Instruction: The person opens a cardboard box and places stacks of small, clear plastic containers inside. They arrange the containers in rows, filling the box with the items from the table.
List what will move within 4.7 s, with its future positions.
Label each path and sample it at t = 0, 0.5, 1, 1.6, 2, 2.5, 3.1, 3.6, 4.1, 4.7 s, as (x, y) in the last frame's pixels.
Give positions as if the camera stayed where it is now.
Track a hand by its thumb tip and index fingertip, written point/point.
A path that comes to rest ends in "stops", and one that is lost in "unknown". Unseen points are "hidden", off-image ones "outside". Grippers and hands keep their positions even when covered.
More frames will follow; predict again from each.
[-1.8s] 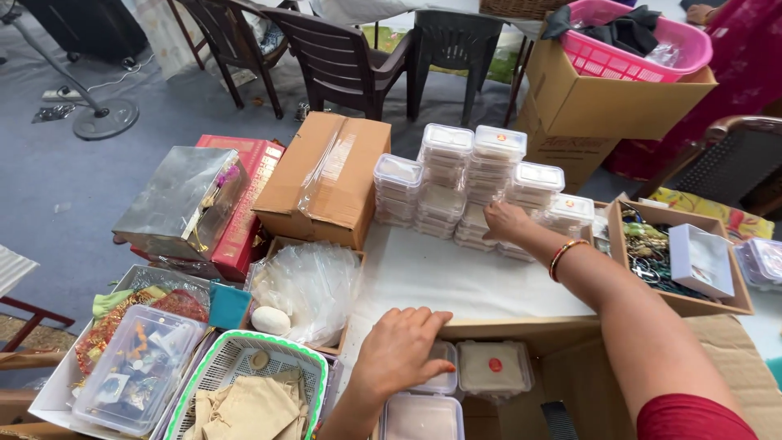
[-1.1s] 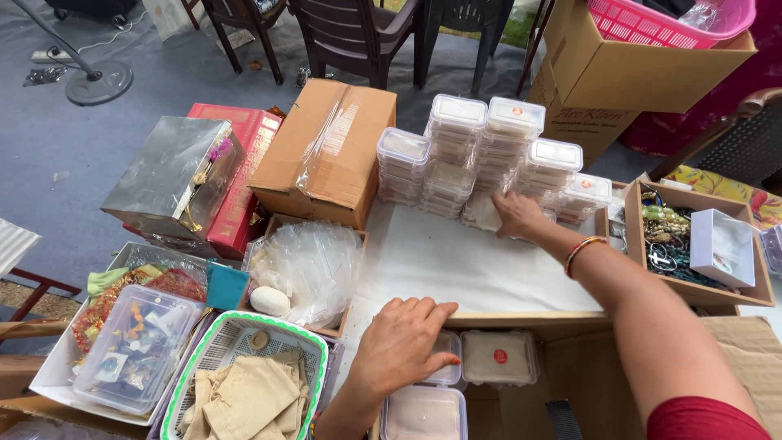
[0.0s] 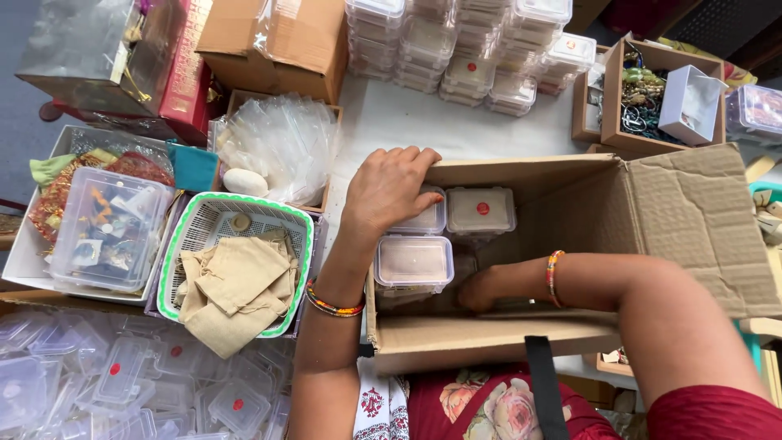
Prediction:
large open cardboard box: (513, 259) (506, 248) (504, 246) (505, 246) (507, 253) (508, 217) (499, 191) (498, 195) (497, 197) (500, 203)
stack of small clear containers: (428, 43) (428, 43) (428, 43) (428, 43) (428, 43) (428, 43) (420, 41) (415, 61) (417, 99) (400, 122)
right hand: (474, 309)/(464, 300) (417, 296)/(405, 287) (396, 318)/(381, 309) (393, 307)/(388, 298) (501, 273)/(503, 286) (435, 71)/(444, 44) (431, 60)/(442, 40) (425, 85)/(434, 47) (415, 123)/(420, 94) (413, 151)/(382, 113)

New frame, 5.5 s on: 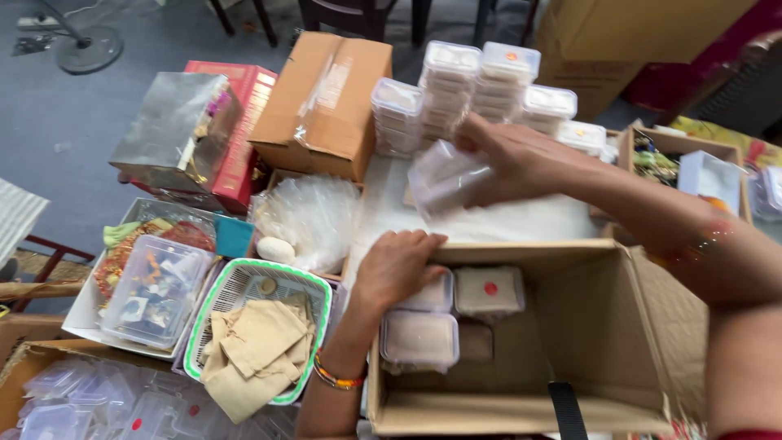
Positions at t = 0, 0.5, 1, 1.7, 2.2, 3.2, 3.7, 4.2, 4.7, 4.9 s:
large open cardboard box: (513, 336) (514, 355) (509, 361) (511, 353) stops
stack of small clear containers: (447, 178) (521, 386) (506, 370) (470, 350) (481, 351) (480, 359) (469, 355) (483, 369) (473, 362) (470, 354)
right hand: (472, 208)/(464, 144) (545, 382)/(517, 343) (524, 375)/(520, 339) (466, 373)/(462, 326) (501, 376)/(499, 370) (493, 364)/(497, 352) (478, 395)/(472, 388) (496, 361)/(490, 353) (483, 369)/(483, 354) (491, 366)/(474, 344)

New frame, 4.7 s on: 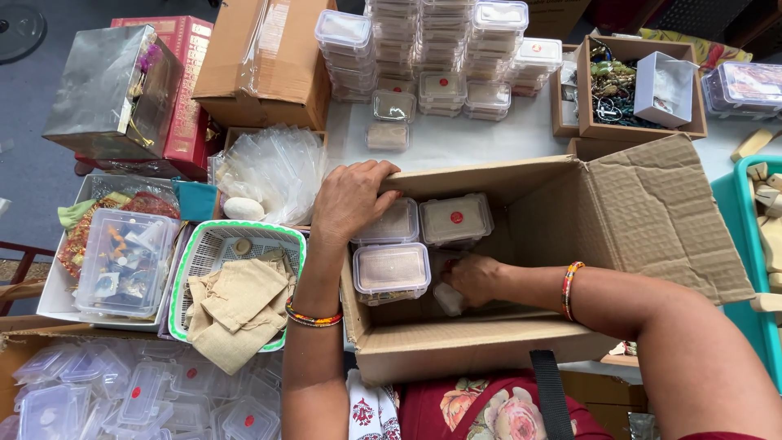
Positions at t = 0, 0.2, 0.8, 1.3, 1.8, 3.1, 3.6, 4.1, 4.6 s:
large open cardboard box: (483, 269) (483, 268) (477, 270) (474, 223) (480, 197) (477, 200) (470, 254) (480, 276) (485, 280)
stack of small clear containers: (450, 291) (447, 285) (449, 269) (449, 269) (449, 269) (449, 269) (449, 269) hidden hidden
stack of clear lilac-rimmed containers: (500, 21) (500, 21) (500, 21) (500, 21) (486, 35) (493, 70) (470, 74) (459, 286) (451, 274)
small clear container with red sticker: hidden hidden hidden hidden hidden (485, 102) (472, 133) stops
left hand: (397, 194)/(391, 174) (396, 194)/(390, 172) (398, 198)/(391, 175) (401, 203)/(396, 160) (399, 204)/(394, 159) (402, 195)/(396, 155) (398, 204)/(396, 165) (399, 209)/(397, 174) (399, 207)/(395, 174)
right hand: (461, 296)/(459, 283) (468, 293)/(450, 276) (460, 252)/(459, 238) (487, 17)/outside (491, 56)/(495, 13) (495, 74)/(493, 38) (484, 90)/(465, 58) (483, 296)/(460, 275) (463, 307)/(463, 299)

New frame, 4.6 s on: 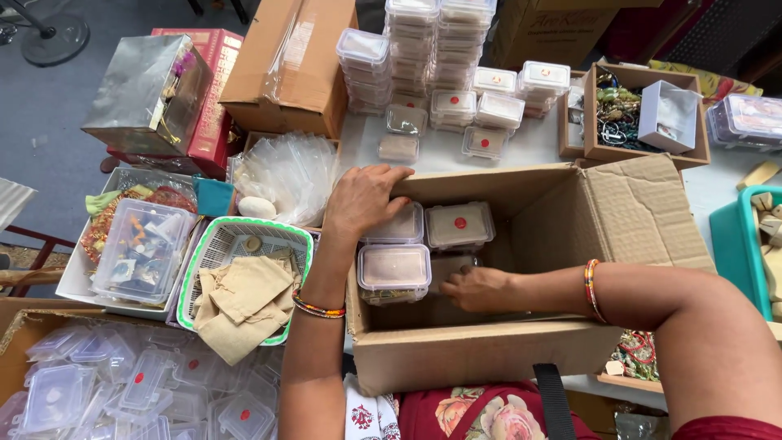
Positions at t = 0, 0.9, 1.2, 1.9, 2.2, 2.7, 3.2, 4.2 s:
large open cardboard box: (483, 275) (481, 240) (476, 211) (473, 208) (475, 206) (473, 229) (480, 262) (495, 284)
small clear container with red sticker: (484, 144) (484, 144) (484, 144) (470, 152) (463, 160) (455, 126) (470, 272) (461, 271)
small clear container with pale lid: (500, 109) (500, 109) (489, 105) (471, 132) (466, 144) (452, 112) (468, 260) hidden
right hand: (462, 306)/(462, 298) (493, 109)/(494, 98) (500, 134)/(502, 103) (479, 174)/(477, 132) (471, 177)/(479, 138) (474, 143)/(460, 115) (504, 288)/(464, 247) (472, 294)/(450, 288)

